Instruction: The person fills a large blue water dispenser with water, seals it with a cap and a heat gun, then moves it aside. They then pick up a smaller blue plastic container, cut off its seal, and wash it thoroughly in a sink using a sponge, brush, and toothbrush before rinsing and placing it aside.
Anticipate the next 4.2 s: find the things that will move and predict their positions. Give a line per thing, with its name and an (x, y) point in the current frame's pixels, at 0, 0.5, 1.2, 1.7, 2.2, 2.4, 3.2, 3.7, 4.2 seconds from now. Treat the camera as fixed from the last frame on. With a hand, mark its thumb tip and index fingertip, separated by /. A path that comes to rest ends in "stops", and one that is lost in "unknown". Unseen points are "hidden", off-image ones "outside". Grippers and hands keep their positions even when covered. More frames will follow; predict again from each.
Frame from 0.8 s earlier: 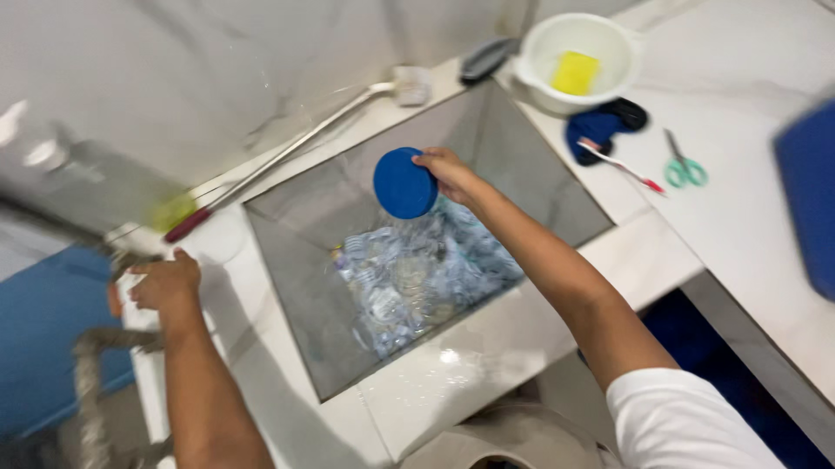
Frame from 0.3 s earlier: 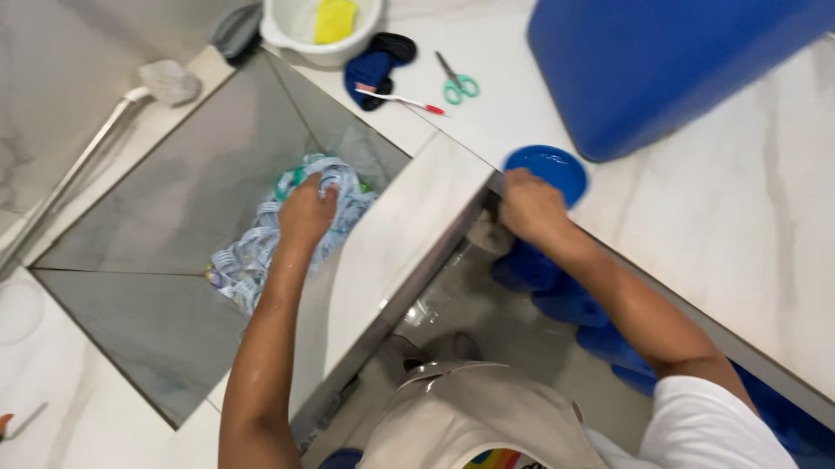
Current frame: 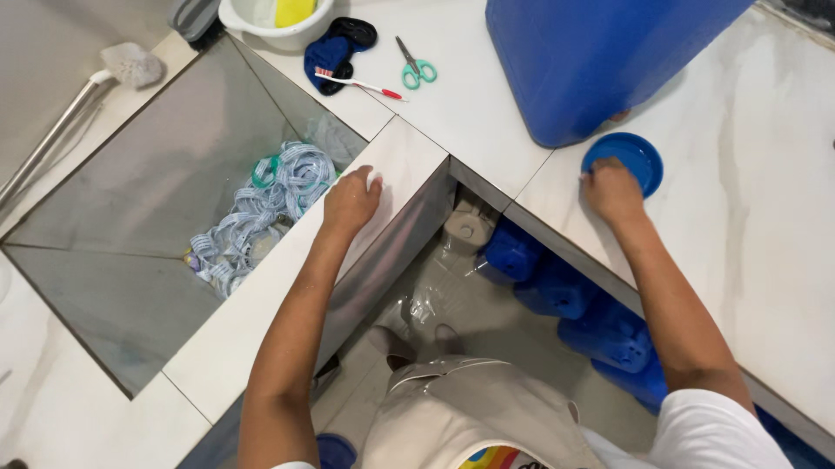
round blue lid: (624, 165) (624, 162) hidden hidden hidden hidden hidden (558, 184) (558, 184)
blue plastic water container with blue cap: hidden outside outside outside outside outside outside (167, 204) (257, 198)
green-handled scissors: (414, 66) (414, 66) (414, 66) (414, 66) (414, 66) (414, 66) (414, 66) (414, 66) (396, 94)
left hand: (377, 180)/(367, 169) (333, 225)/(325, 215) outside outside outside outside outside (124, 219)/(87, 212) (260, 202)/(247, 196)
right hand: (587, 171)/(599, 162) (555, 135)/(573, 140) outside outside outside outside (139, 254)/(109, 255) (389, 99)/(396, 87) (417, 110)/(431, 105)

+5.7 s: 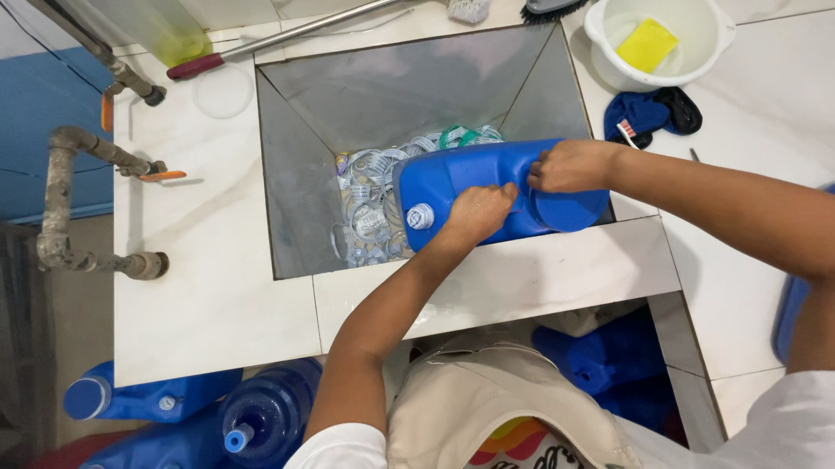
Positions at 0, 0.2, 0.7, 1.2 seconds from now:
blue plastic water container with blue cap: (498, 193) (499, 192) (482, 176) (485, 162)
left hand: (501, 202)/(502, 198) (499, 200)/(500, 197) (489, 189)/(485, 175) (488, 157)/(480, 149)
right hand: (551, 183)/(549, 178) (546, 184)/(549, 178) (513, 183)/(538, 133) (518, 171)/(507, 101)

